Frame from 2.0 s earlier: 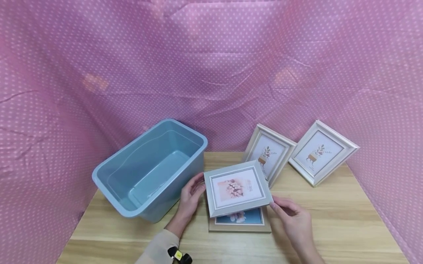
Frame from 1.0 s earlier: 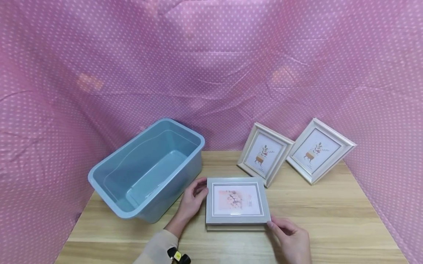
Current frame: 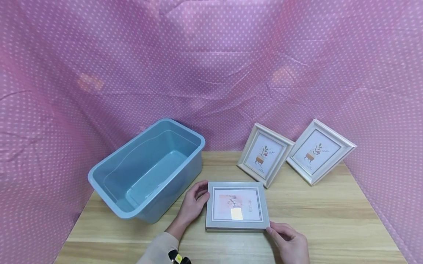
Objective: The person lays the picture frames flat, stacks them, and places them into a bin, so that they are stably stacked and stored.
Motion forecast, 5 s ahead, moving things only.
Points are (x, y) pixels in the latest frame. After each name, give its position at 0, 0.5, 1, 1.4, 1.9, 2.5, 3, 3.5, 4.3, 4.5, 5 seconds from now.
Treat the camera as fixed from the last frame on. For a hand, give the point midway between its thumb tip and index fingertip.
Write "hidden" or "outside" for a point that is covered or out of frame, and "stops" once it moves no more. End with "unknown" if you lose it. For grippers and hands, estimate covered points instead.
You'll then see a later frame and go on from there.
beige picture frame with plant print: (264, 154) (264, 154) (264, 154) (264, 154) (264, 154) (264, 154) (264, 154) (264, 155) (269, 147) (270, 144) (270, 143)
left hand: (206, 186) (206, 187) (206, 186) (206, 187) (207, 179) (214, 172) (219, 168) (222, 165) stops
right hand: (264, 226) (264, 228) (265, 224) (272, 203) (280, 176) (288, 155) (290, 145) (287, 144) (294, 137) (296, 134) (297, 128)

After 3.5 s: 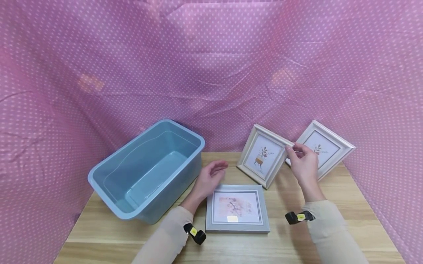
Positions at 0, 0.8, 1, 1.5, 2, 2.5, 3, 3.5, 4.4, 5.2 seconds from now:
beige picture frame with plant print: (264, 155) (268, 148) (269, 145) (269, 144) (265, 147) (261, 150) (255, 155) (250, 160) stops
left hand: (222, 166) (223, 165) (223, 165) (223, 165) (225, 164) (227, 165) (227, 167) (228, 170) (223, 180) (217, 181)
right hand: (286, 145) (293, 138) (296, 135) (297, 129) (294, 128) (290, 128) (282, 130) (276, 135) stops

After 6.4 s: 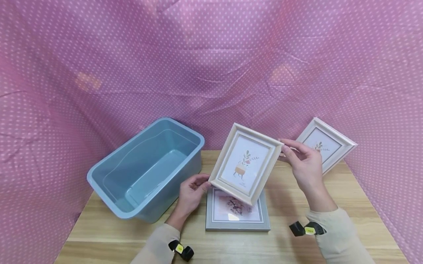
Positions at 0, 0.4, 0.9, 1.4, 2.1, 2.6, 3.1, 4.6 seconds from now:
beige picture frame with plant print: (245, 164) (245, 167) (245, 169) (243, 171) (242, 175) (242, 179) (242, 183) (237, 196)
left hand: (207, 180) (205, 179) (201, 176) (200, 174) (199, 173) (202, 172) stops
right hand: (278, 145) (280, 152) (282, 161) (282, 168) (281, 179) (280, 189) (278, 197) (268, 221)

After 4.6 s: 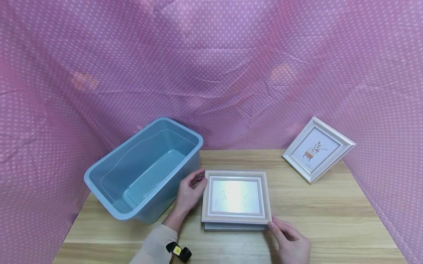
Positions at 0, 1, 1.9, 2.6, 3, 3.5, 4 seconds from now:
left hand: (203, 174) (203, 181) (201, 178) (206, 171) (212, 169) (220, 168) (225, 166)
right hand: (267, 222) (265, 225) (279, 208) (307, 179) (323, 167) (333, 161) (341, 156)

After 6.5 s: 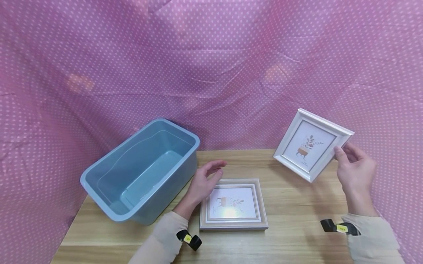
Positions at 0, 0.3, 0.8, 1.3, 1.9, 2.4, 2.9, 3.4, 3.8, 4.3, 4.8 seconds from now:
white picture frame with plant print: (310, 144) (306, 144) (295, 144) (284, 147) (270, 149) (260, 154) (253, 159) (248, 162) stops
right hand: (337, 144) (334, 143) (323, 142) (311, 141) (296, 142) (285, 145) (277, 149) (273, 151) stops

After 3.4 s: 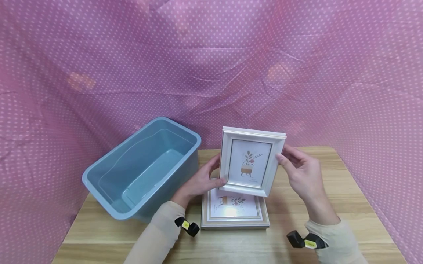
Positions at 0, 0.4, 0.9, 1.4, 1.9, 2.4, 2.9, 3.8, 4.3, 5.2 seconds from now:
white picture frame with plant print: (250, 162) (248, 163) (249, 163) (251, 161) (251, 160) (250, 159) (247, 161) (244, 168) (242, 170) (241, 174)
left hand: (223, 164) (223, 166) (223, 167) (221, 171) (218, 182) (217, 183) (212, 182) (203, 181) (199, 179) (196, 176)
right hand: (275, 151) (274, 152) (275, 152) (276, 151) (277, 149) (277, 150) (277, 148) (278, 156) (277, 166) (279, 180)

